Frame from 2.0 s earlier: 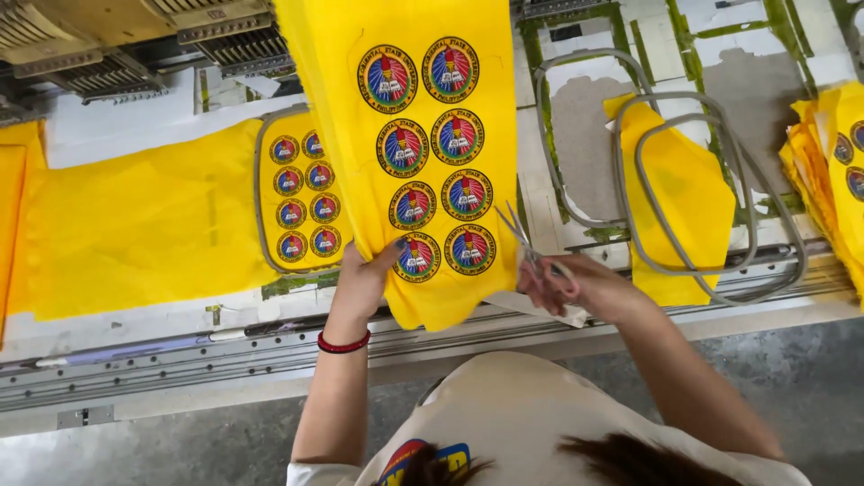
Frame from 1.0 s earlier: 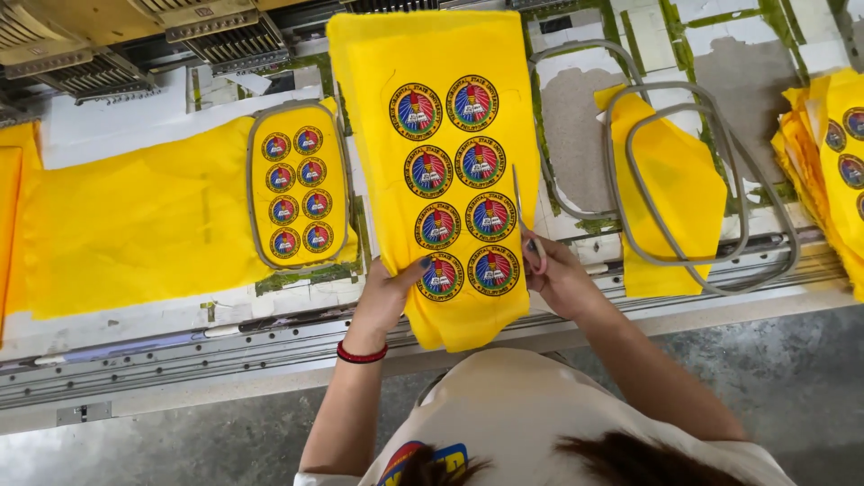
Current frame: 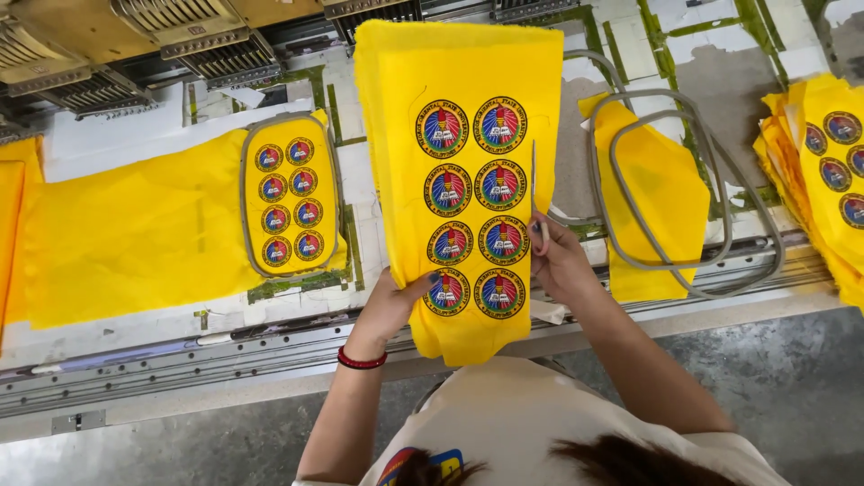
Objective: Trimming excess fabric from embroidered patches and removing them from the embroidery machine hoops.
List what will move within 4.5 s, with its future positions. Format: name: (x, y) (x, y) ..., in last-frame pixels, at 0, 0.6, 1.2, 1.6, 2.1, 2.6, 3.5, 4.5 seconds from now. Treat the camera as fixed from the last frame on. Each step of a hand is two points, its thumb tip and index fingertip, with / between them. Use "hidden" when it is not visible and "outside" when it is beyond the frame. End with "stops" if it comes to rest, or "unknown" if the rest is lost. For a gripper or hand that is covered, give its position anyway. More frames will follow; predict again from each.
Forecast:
yellow fabric sheet with eight patches: (466, 189) (474, 198) (478, 218) (480, 218) (479, 229) (465, 238) (438, 262) outside
pink-handled scissors: (536, 209) (543, 196) (548, 193) (554, 179) (559, 152) (540, 144) (528, 260) hidden
yellow fabric offcut with white backing: hidden hidden hidden hidden hidden (564, 274) (564, 274) (533, 232)
left hand: (447, 268)/(456, 250) (453, 271)/(460, 250) (452, 283)/(459, 257) (455, 282)/(461, 252) (456, 291)/(460, 256) (446, 299)/(452, 264) (467, 326)/(457, 296) (528, 309)/(508, 286)
right hand: (536, 221)/(523, 225) (548, 202)/(522, 208) (545, 202)/(523, 211) (551, 187)/(533, 198) (548, 157)/(524, 164) (532, 136)/(531, 167) (513, 281)/(529, 257) outside

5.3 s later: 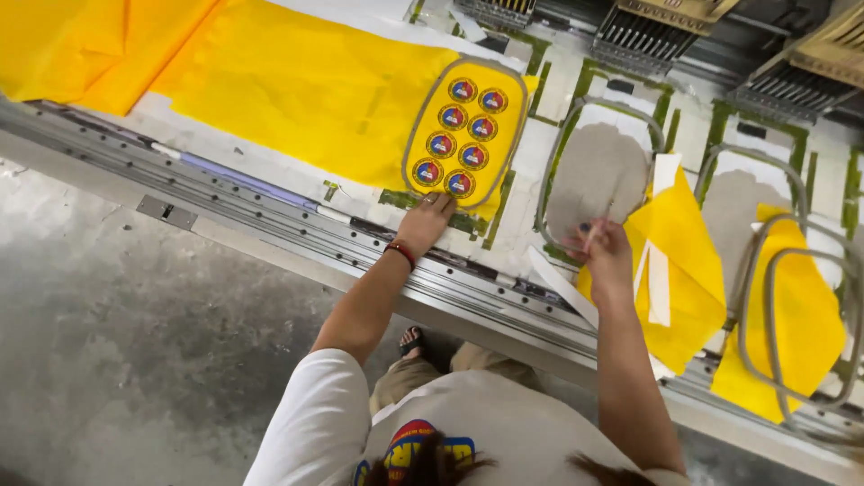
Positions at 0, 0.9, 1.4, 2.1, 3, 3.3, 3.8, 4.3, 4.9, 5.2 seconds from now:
pink-handled scissors: (594, 229) (506, 175) (685, 252) (490, 177) (490, 115) (519, 133) (513, 147) (507, 143) (507, 146) (514, 156)
yellow fabric sheet with eight patches: (358, 101) (358, 101) (358, 101) (358, 101) (375, 107) (375, 120) (363, 112) (348, 89) (371, 84) (374, 122)
gray embroidery hoop: (464, 132) (459, 135) (601, 215) (590, 234) stops
left hand: (447, 208)/(457, 202) (452, 205)/(459, 202) (386, 189)/(376, 174) (316, 184)/(325, 180) (380, 173)/(374, 111) (435, 131)/(446, 123) (388, 107)/(392, 115) (369, 47)/(372, 55) (407, 58)/(421, 53) (383, 128)/(404, 116)
right hand: (588, 226)/(595, 223) (492, 178)/(506, 168) (651, 258)/(662, 251) (478, 194)/(495, 197) (457, 119)/(477, 123) (491, 131)/(499, 139) (498, 159)/(511, 161) (494, 156)/(509, 153) (493, 158)/(507, 155) (503, 143)/(500, 137)

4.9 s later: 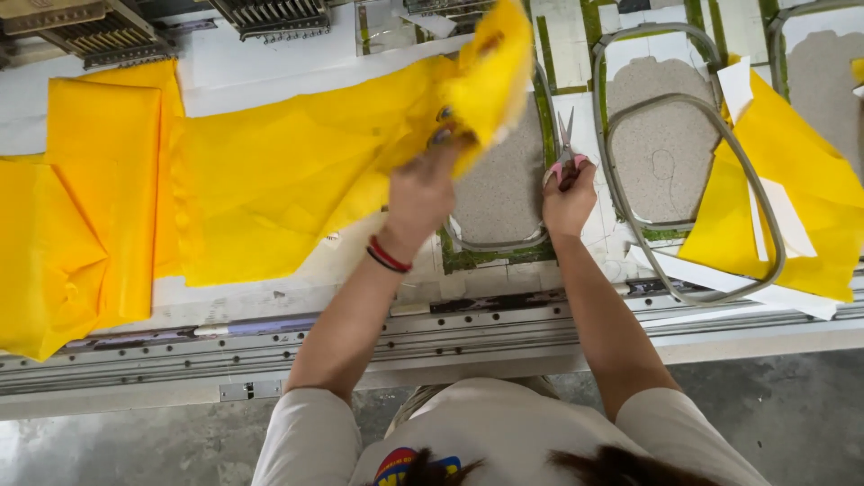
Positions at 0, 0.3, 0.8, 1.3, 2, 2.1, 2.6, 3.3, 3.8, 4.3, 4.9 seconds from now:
pink-handled scissors: (566, 154) (585, 166) (622, 188) (554, 126) (456, 150) (455, 162) (394, 243) (393, 350) (352, 333) (365, 328) (389, 318)
yellow fabric sheet with eight patches: (371, 149) (398, 189) (394, 199) (388, 214) (388, 229) (376, 225) (319, 212) (200, 242) (189, 233) (218, 219) (257, 212)
left hand: (450, 151)/(465, 138) (465, 244)/(485, 222) (488, 297)/(513, 288) (463, 331)/(479, 323) (373, 338)/(397, 331) (306, 339)/(320, 321) (284, 330)/(276, 312) (125, 363)/(131, 340) (97, 384)/(105, 353) (137, 381)/(146, 350) (177, 378)/(184, 344)
right hand: (555, 173)/(572, 164) (576, 165)/(563, 156) (608, 186)/(603, 190) (569, 153)/(584, 119) (466, 183)/(460, 159) (456, 184)/(453, 166) (379, 239)/(375, 234) (382, 355)/(388, 362) (356, 357)/(350, 361) (369, 348)/(368, 360) (390, 338)/(393, 353)

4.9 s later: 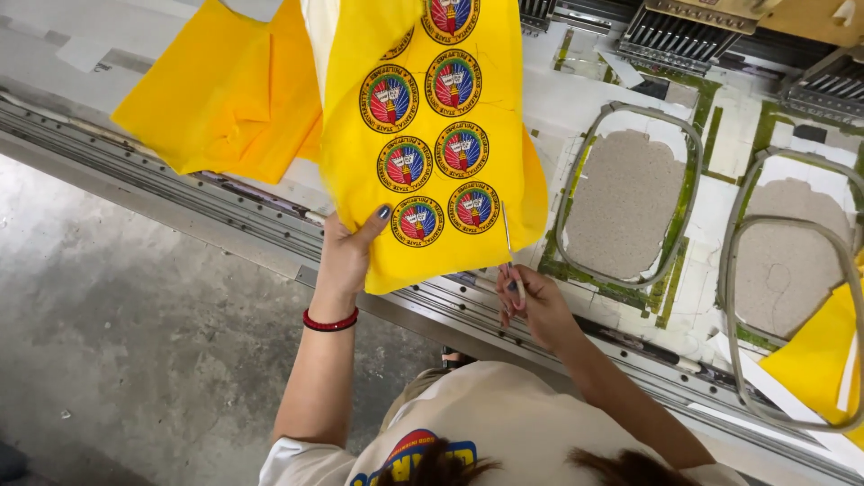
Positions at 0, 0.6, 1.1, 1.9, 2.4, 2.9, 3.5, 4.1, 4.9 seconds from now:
pink-handled scissors: (512, 263) (524, 260) (522, 248) (530, 246) (540, 238) (554, 229) (547, 229) (566, 205) (537, 183)
yellow fabric sheet with eight patches: (429, 135) (444, 138) (453, 141) (447, 148) (476, 162) (490, 179) (479, 179) (501, 208) (463, 218)
left hand: (399, 195)/(402, 179) (413, 195)/(420, 182) (411, 207)/(419, 195) (423, 214)/(428, 201) (436, 227)/(444, 219) (445, 234)/(454, 226) (440, 237)/(450, 230) (456, 258)/(466, 250) (431, 266)/(442, 259)
right hand: (504, 279)/(498, 294) (521, 270)/(524, 295) (522, 260)/(513, 283) (533, 270)/(522, 279) (547, 257)/(528, 249) (561, 250)/(546, 244) (561, 245)/(550, 258) (564, 217)/(536, 213) (542, 203)/(525, 201)

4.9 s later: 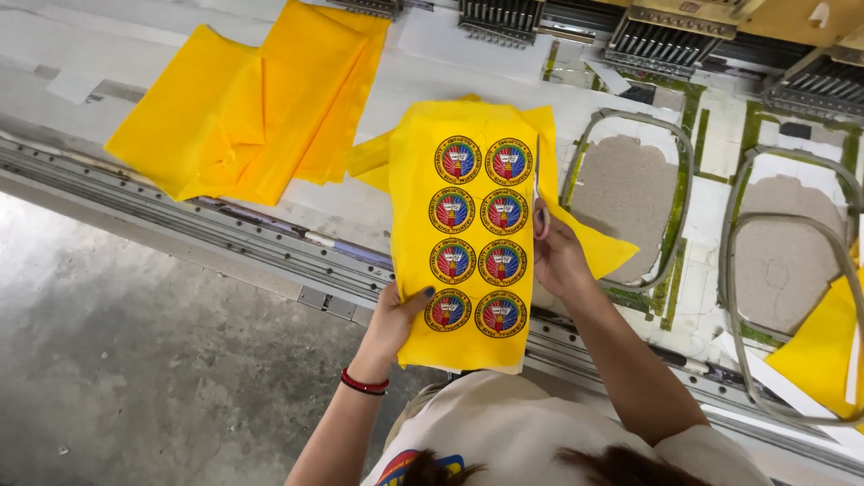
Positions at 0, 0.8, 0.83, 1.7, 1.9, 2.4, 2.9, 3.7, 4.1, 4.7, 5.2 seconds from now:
pink-handled scissors: (539, 197) (519, 182) (518, 182) (504, 170) (501, 185) (500, 161) (479, 217) (466, 213) stops
yellow fabric sheet with eight patches: (470, 236) (452, 247) (450, 247) (413, 254) (399, 257) (403, 266) (342, 234) outside outside outside outside
left hand: (440, 285)/(451, 277) (418, 299)/(430, 288) (418, 300)/(429, 289) (385, 306)/(397, 300) (371, 310)/(382, 299) (370, 322)/(380, 302) (350, 283)/(352, 267) (654, 393)/(671, 389) outside outside outside
right hand: (544, 216)/(527, 214) (515, 200)/(512, 214) (515, 199)/(514, 214) (514, 190)/(508, 201) (516, 191)/(505, 205) (507, 179)/(485, 193) (478, 238)/(485, 228) outside outside outside outside

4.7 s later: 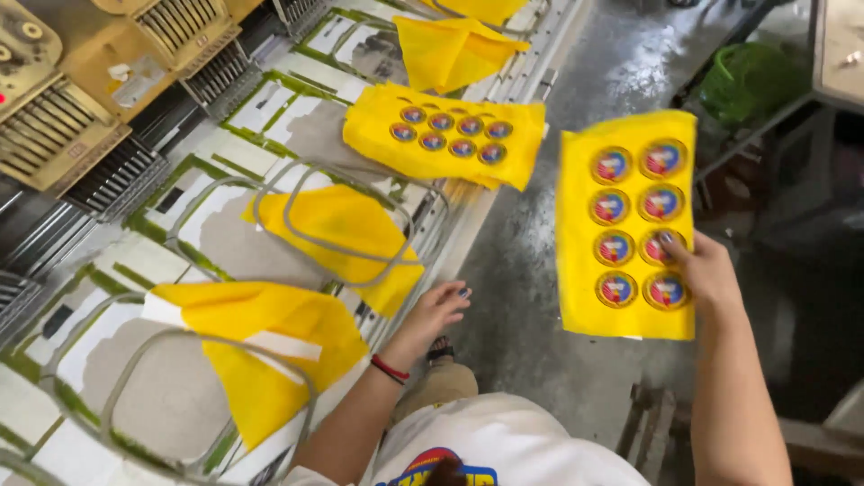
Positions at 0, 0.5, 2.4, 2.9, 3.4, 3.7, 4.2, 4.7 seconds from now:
yellow fabric sheet with eight patches: (630, 227) (450, 103) hidden hidden hidden hidden hidden hidden
stack of yellow patch sheets: (445, 140) (445, 140) outside outside outside outside outside outside
left hand: (464, 293)/(467, 283) (473, 161)/(467, 183) outside unknown
right hand: (659, 235)/(654, 243) (475, 88)/(473, 80) outside outside outside outside outside outside

